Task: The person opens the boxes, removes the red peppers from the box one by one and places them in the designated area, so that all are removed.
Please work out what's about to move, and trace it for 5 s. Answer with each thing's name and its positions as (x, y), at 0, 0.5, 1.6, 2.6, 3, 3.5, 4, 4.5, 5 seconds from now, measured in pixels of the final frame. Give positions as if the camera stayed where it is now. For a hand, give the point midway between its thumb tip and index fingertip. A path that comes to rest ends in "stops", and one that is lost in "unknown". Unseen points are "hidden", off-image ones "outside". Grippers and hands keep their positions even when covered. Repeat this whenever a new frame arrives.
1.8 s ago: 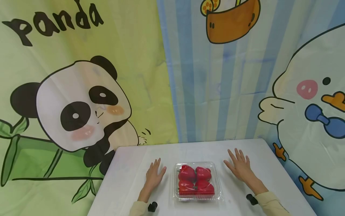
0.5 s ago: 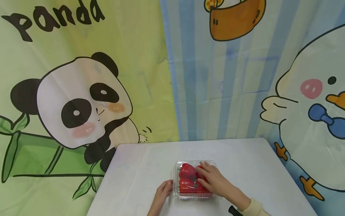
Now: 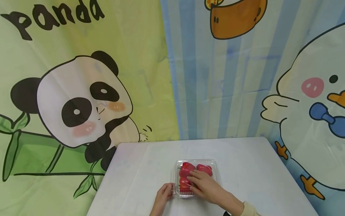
left hand: (170, 186) (170, 191) (170, 188) (172, 190) (172, 189) (171, 189) (171, 188) (173, 183) (174, 173)
right hand: (187, 185) (178, 193) (172, 200) (173, 199) (173, 198) (173, 197) (172, 196) (180, 196) (195, 193)

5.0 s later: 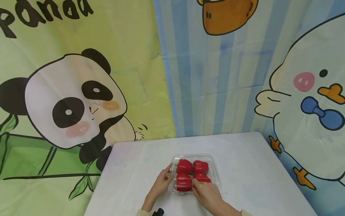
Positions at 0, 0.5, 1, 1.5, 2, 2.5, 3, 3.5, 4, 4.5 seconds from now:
left hand: (171, 171) (171, 166) (173, 165) (172, 164) (173, 164) stops
right hand: (191, 190) (206, 183) (215, 164) (212, 145) (208, 140) (208, 144) (208, 146) (208, 147) stops

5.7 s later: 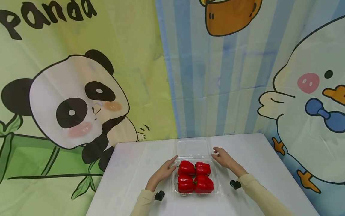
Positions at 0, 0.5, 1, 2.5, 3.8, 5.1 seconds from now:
right hand: (211, 153) (210, 155) (209, 157) (198, 169) (199, 173) (198, 172)

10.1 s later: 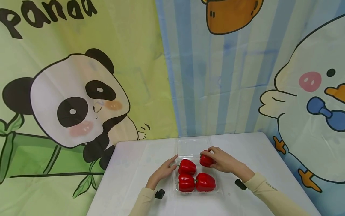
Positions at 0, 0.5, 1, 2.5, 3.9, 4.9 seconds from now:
red bell pepper: (208, 159) (209, 157) (211, 155) (219, 150) (225, 150) (226, 149)
right hand: (205, 162) (206, 160) (209, 158) (217, 152) (223, 150) (223, 149)

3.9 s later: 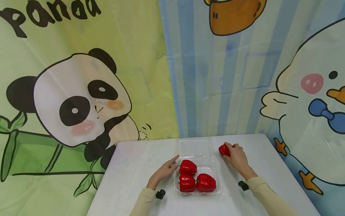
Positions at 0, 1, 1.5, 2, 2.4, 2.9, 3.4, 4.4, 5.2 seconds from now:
right hand: (224, 151) (224, 150) (224, 149) (224, 148) (224, 148) (224, 148) (224, 148) (222, 150) (218, 156)

